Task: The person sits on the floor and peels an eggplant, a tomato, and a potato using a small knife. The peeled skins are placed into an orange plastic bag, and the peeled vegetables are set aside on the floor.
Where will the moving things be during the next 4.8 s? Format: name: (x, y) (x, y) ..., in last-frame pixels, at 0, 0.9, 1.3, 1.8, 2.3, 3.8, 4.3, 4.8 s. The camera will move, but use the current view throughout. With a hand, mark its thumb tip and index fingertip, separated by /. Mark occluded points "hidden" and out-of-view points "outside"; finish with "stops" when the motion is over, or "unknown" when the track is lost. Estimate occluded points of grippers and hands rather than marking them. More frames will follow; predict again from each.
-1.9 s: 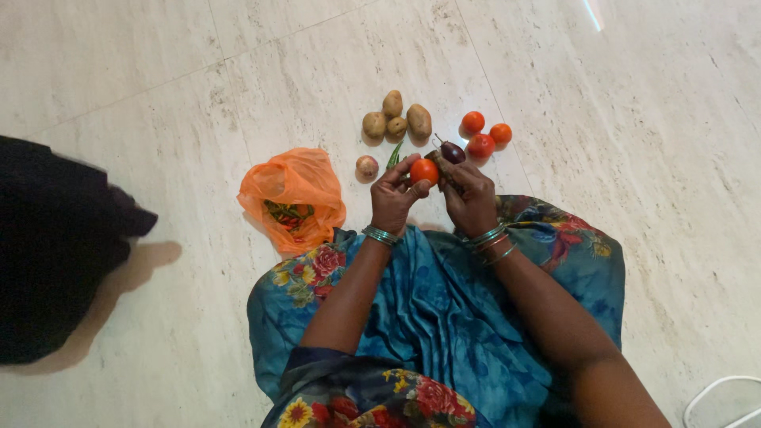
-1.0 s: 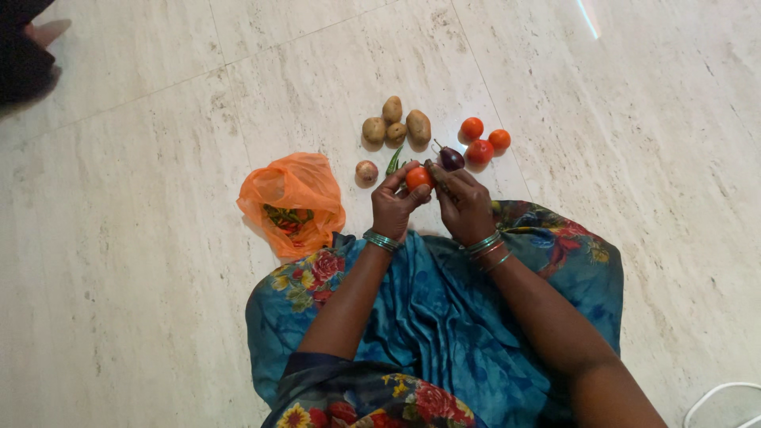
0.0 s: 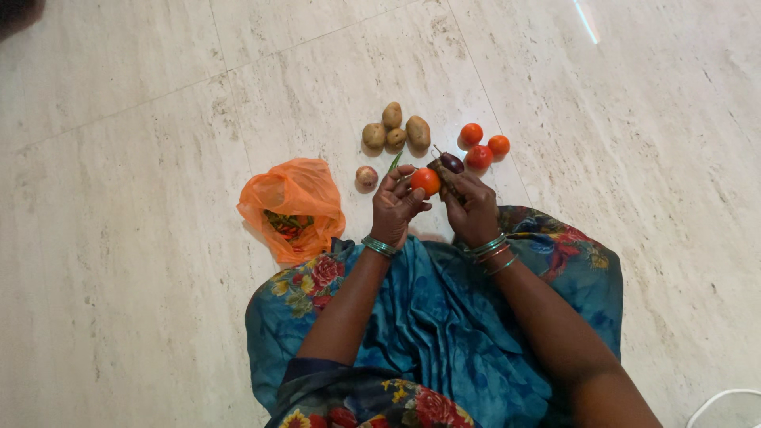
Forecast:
red tomato: (424, 182) (412, 185) (406, 186) (413, 184) (416, 190) (417, 179) (421, 179) (420, 173)
folded dark checked cloth: (441, 177) (434, 186) (431, 190) (435, 183) (436, 185) (441, 182) stops
left hand: (421, 189)/(413, 168) (417, 190)/(408, 171) (416, 188)/(409, 171) (419, 190)/(409, 172) (424, 194)/(408, 176) (410, 180)/(410, 167) (414, 182)/(412, 167) (410, 177)/(411, 163)
right hand: (444, 188)/(440, 168) (434, 198)/(428, 173) (430, 200)/(422, 176) (435, 197)/(430, 172) (435, 197)/(429, 173) (437, 192)/(435, 172) stops

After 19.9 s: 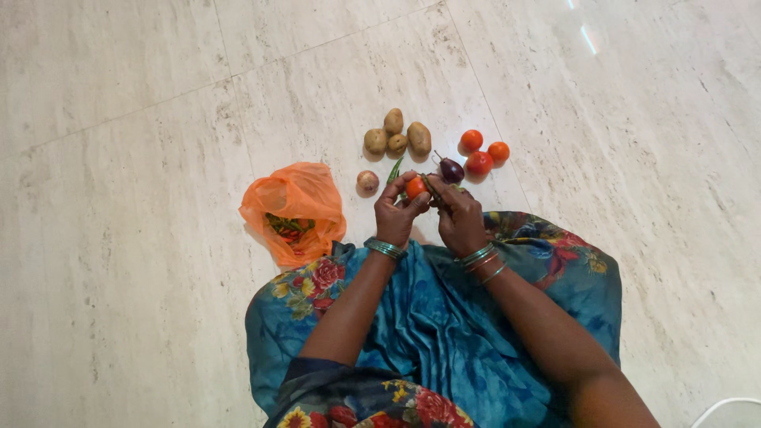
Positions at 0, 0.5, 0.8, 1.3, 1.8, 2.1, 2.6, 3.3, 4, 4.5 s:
red tomato: (416, 188) (419, 182) (428, 190) (430, 186) (425, 185) (444, 178) (504, 114) (502, 126) (506, 134) (506, 134)
folded dark checked cloth: (432, 189) (434, 184) (436, 182) (439, 180) (434, 183) (451, 171) (562, 137) (554, 141) (548, 148) (548, 149)
small purple eggplant: hidden hidden hidden hidden hidden hidden (474, 196) (474, 196) (473, 211) hidden
left hand: (426, 194)/(414, 173) (411, 185)/(404, 172) (433, 199)/(423, 178) (422, 193)/(420, 176) (429, 196)/(418, 173) (439, 185)/(435, 167) (506, 127)/(497, 104) (490, 131)/(486, 109) (467, 208)/(478, 204) (467, 211)/(473, 204)
right hand: (443, 205)/(429, 175) (444, 200)/(432, 169) (447, 197)/(434, 166) (449, 199)/(438, 165) (444, 202)/(434, 168) (458, 188)/(452, 158) (567, 148)/(571, 122) (560, 152)/(563, 125) (554, 159)/(554, 133) (553, 159)/(552, 134)

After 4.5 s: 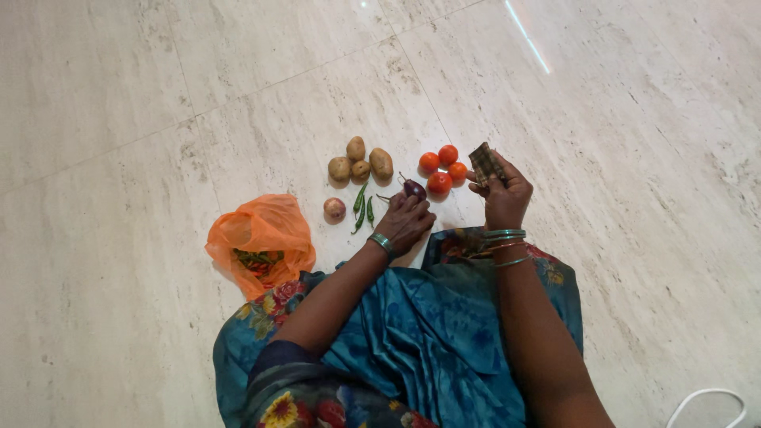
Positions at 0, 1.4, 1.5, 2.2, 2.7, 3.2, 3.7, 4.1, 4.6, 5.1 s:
folded dark checked cloth: (486, 164) (476, 163) (476, 163) (474, 164) (475, 163) (474, 162) stops
orange plastic bag: (262, 244) (262, 244) (262, 244) (262, 244) (271, 235) (268, 236) (274, 234) (271, 233) (273, 231) (266, 233)
green chili: (359, 197) (363, 191) (364, 191) (366, 220) stops
left hand: (424, 227)/(429, 220) (379, 214)/(375, 189) (379, 215)/(375, 195) (324, 216)/(318, 221) (285, 228)/(258, 210) (278, 224)/(258, 225) (274, 219)/(259, 221) (274, 219)/(258, 224) (279, 236)/(266, 235) (289, 217)/(290, 211)
right hand: (491, 173)/(488, 150) (482, 174)/(477, 149) (482, 174)/(476, 150) (479, 172)/(474, 150) (481, 172)/(475, 150) (480, 172)/(473, 149) stops

